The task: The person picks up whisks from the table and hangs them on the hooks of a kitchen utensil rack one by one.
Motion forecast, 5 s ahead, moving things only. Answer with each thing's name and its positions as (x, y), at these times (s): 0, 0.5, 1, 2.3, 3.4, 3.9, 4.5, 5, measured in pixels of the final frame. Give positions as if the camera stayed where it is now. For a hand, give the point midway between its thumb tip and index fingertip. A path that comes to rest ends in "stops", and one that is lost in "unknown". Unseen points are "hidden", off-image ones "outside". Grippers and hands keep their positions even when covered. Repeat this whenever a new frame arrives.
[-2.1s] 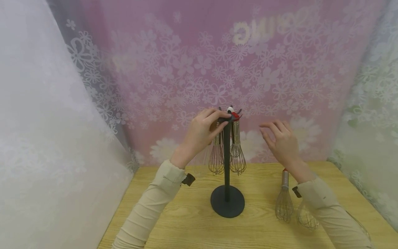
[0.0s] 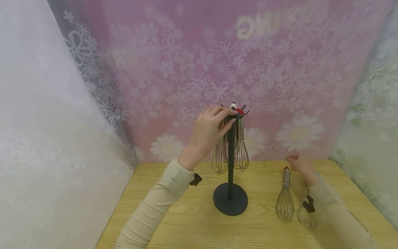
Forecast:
steel whisk with red cap: (285, 193) (285, 193) hidden (284, 184) (282, 176) (279, 172) (276, 169) (274, 165)

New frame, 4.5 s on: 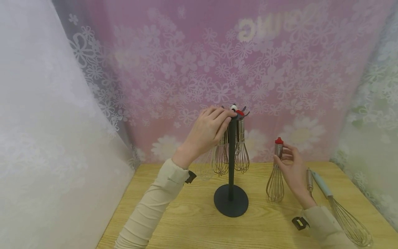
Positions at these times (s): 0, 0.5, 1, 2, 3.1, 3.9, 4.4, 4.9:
steel whisk with red cap: (277, 169) (274, 166) (272, 164) (265, 156) (265, 143) (267, 142) (263, 145) (254, 148)
right hand: (282, 150) (278, 147) (275, 146) (267, 136) (261, 124) (261, 124) (256, 127) (253, 129)

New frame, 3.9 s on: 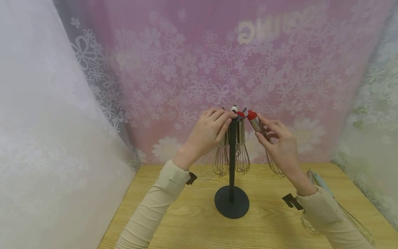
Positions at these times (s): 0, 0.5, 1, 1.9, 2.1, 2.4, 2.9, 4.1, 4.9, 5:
steel whisk with red cap: (266, 142) (262, 145) (254, 148) (247, 149) stops
right hand: (261, 124) (256, 128) (253, 130) (249, 131) (249, 131) (252, 130) (261, 129) (289, 134) (303, 139) (304, 140)

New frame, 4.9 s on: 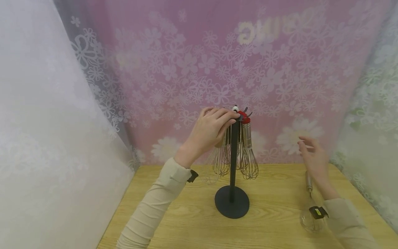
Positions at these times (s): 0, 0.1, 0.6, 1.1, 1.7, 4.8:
right hand: (302, 139) (303, 140) (310, 143) (313, 148) (314, 154) unknown

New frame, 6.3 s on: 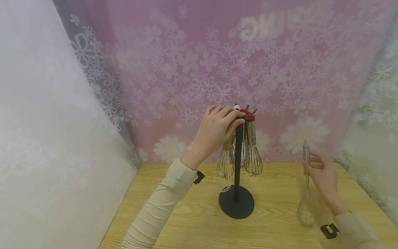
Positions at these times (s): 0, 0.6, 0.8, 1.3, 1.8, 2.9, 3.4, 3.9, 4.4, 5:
all-steel balloon whisk: (307, 182) (301, 174) (299, 173) (296, 169) (290, 167) (280, 156) (275, 153) (269, 154) (264, 155) (260, 155)
right hand: (310, 156) (307, 152) (304, 151) (300, 149) (294, 147) (281, 135) (273, 131) (266, 132) (263, 134) (259, 135)

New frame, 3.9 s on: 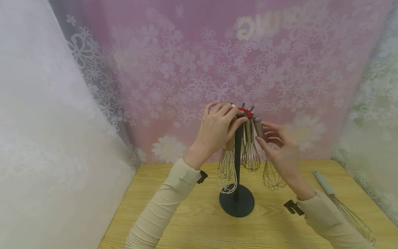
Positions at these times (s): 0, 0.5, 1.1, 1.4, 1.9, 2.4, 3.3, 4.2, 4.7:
all-steel balloon whisk: (266, 153) (261, 153) (258, 154) (257, 154) stops
left hand: (247, 118) (247, 117) (242, 112) (239, 112) (239, 116) (240, 117) (239, 116) (229, 115) (227, 115)
right hand: (263, 131) (260, 133) (256, 134) (255, 134) (255, 135) (255, 135) (269, 132) (300, 134) (311, 139)

